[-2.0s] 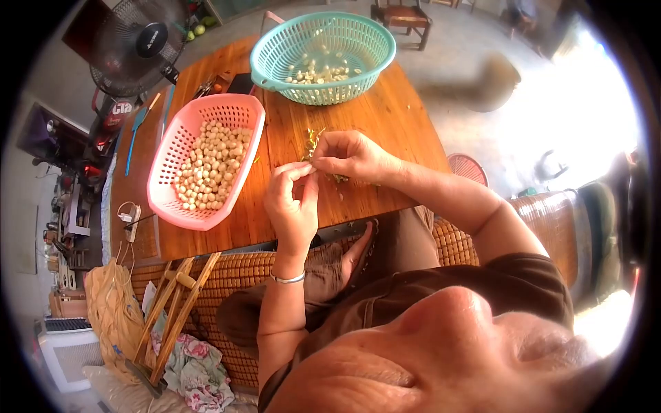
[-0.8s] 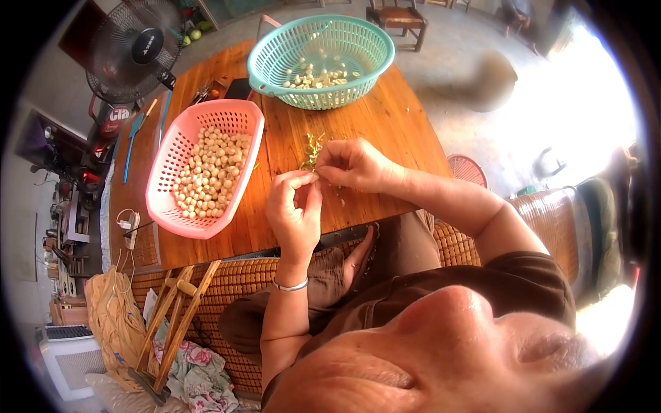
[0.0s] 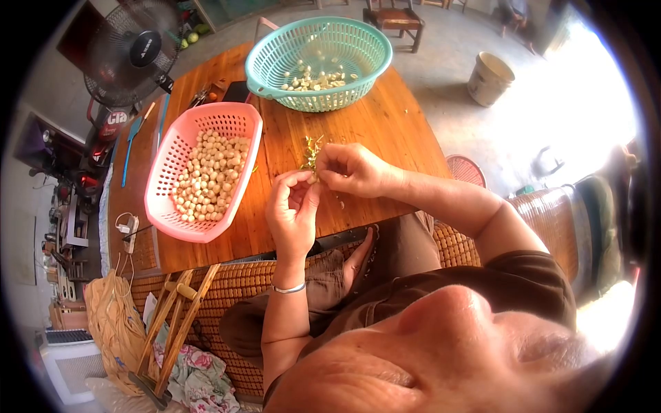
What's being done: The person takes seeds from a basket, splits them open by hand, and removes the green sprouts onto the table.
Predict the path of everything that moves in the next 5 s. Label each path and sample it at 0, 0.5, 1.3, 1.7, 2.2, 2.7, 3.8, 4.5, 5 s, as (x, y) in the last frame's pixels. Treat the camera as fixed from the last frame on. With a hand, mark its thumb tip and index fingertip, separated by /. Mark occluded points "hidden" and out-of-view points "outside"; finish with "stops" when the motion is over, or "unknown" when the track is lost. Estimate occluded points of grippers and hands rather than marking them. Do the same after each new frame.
pale lotus seed: (315, 177) (315, 175) (312, 175) (314, 177) (314, 172) (312, 174) (308, 174) (299, 173) (305, 174)
left hand: (316, 184)/(310, 174) (315, 184)/(309, 175) (314, 184)/(308, 177) (315, 184)/(308, 179) (314, 181)/(310, 174) (313, 182)/(308, 172) (305, 178)/(303, 169) (297, 179)/(296, 168) (304, 180)/(301, 171)
right hand: (324, 177)/(324, 172) (324, 176)/(322, 172) (320, 179)/(316, 174) (323, 178)/(320, 172) (321, 173)/(322, 173) (321, 173)/(322, 173) (318, 171)/(321, 169) (318, 164)/(317, 160) (320, 165)/(320, 162)

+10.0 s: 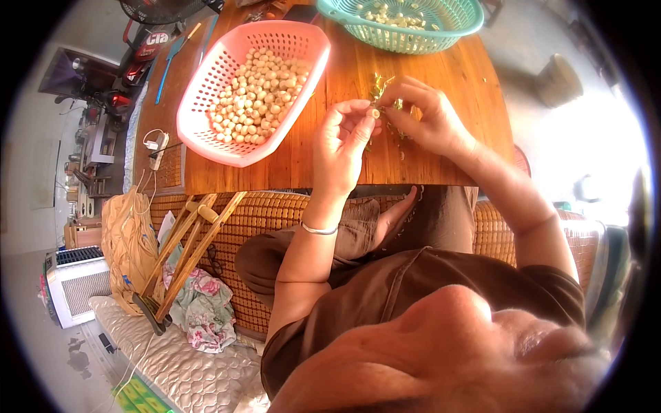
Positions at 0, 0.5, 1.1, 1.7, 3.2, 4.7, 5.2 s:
pale lotus seed: (375, 113) (376, 114) (381, 117) (381, 116) (385, 125) (371, 112) (377, 112)
left hand: (372, 116)/(370, 109) (377, 123)/(370, 113) (377, 122)/(376, 115) (379, 123)/(373, 117) (382, 132)/(378, 126) (364, 114)/(363, 105) (374, 120)/(374, 111)
right hand: (392, 111)/(388, 103) (385, 118)/(381, 110) (389, 120)/(385, 112) (389, 117)/(384, 114) (392, 124)/(393, 123) (385, 132)/(389, 121) (389, 126)/(389, 115)

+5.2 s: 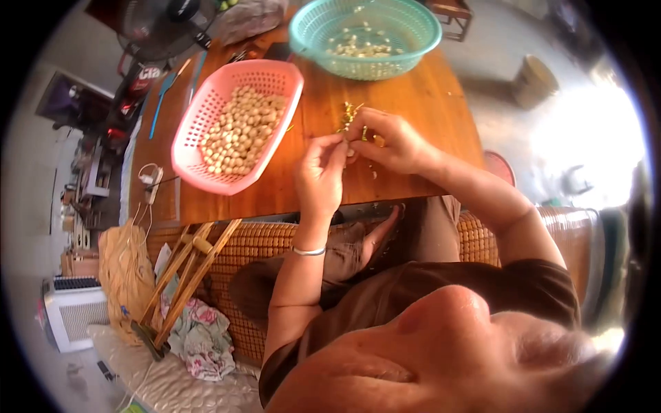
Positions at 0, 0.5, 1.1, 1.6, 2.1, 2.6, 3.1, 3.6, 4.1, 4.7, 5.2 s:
pale lotus seed: (345, 137) (343, 139) (337, 135) (332, 33) hidden hidden hidden hidden hidden hidden hidden
left hand: (343, 145)/(344, 137) (341, 141)/(341, 133) (334, 139)/(334, 130) (329, 33)/(328, 28) (319, 33)/(320, 31) (225, 103)/(227, 102) (230, 138)/(227, 129) (334, 141)/(330, 126) (352, 144)/(343, 138) (350, 146)/(343, 142) (349, 147)/(340, 144)
right hand: (357, 148)/(356, 139) (356, 142)/(358, 134) (367, 120)/(367, 114) (368, 123)/(370, 116) (370, 121)/(369, 116) (364, 119)/(362, 115) (366, 116)/(362, 111) (364, 122)/(363, 117) (355, 136)/(356, 133) (355, 139)/(356, 138) (356, 141)/(356, 138)

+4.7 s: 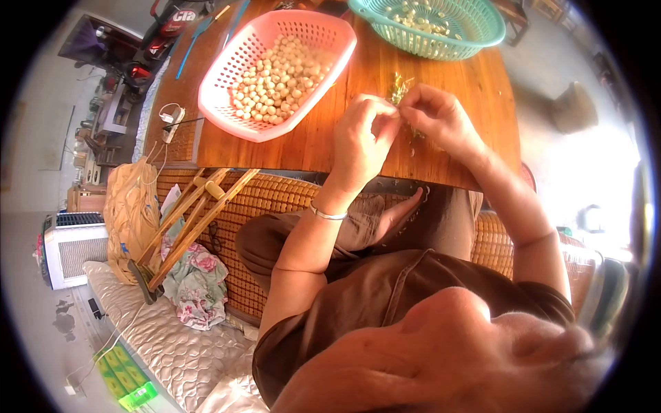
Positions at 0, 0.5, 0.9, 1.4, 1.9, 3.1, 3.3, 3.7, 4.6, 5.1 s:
left hand: (396, 116)/(391, 111) (395, 118)/(387, 112) (397, 118)/(389, 112) (392, 113)/(388, 106) (393, 117)/(388, 109) (394, 115)/(393, 106) (392, 114)/(391, 106) (392, 115)/(393, 106) (383, 109)/(386, 101) (388, 113)/(388, 100)
right hand: (403, 111)/(404, 110) (403, 113)/(403, 110) (405, 110)/(407, 107) (406, 104)/(403, 103) (401, 111)/(401, 105) (407, 109)/(409, 105) (404, 106)/(406, 105) (404, 110)/(408, 108) (406, 102)/(412, 102) (410, 100)/(414, 97)

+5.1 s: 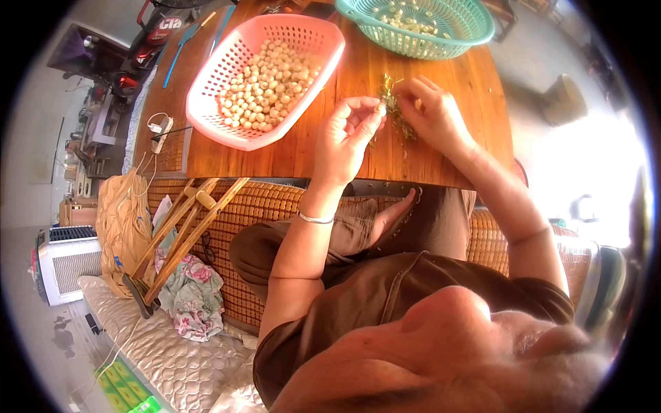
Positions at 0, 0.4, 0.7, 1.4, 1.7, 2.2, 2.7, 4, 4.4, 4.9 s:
left hand: (380, 116)/(379, 103) (383, 118)/(379, 109) (386, 122)/(381, 113) (383, 119)/(379, 112) (385, 121)/(380, 113) (385, 117)/(382, 107) (382, 116)/(382, 106) (373, 111)/(374, 101) (370, 110)/(370, 100) (367, 108)/(367, 101)
right hand: (401, 102)/(404, 98) (395, 113)/(394, 105) (394, 116)/(394, 113) (396, 111)/(391, 110) (396, 116)/(395, 108) (396, 115)/(397, 112) (393, 113)/(398, 112) (398, 111)/(401, 109) stops

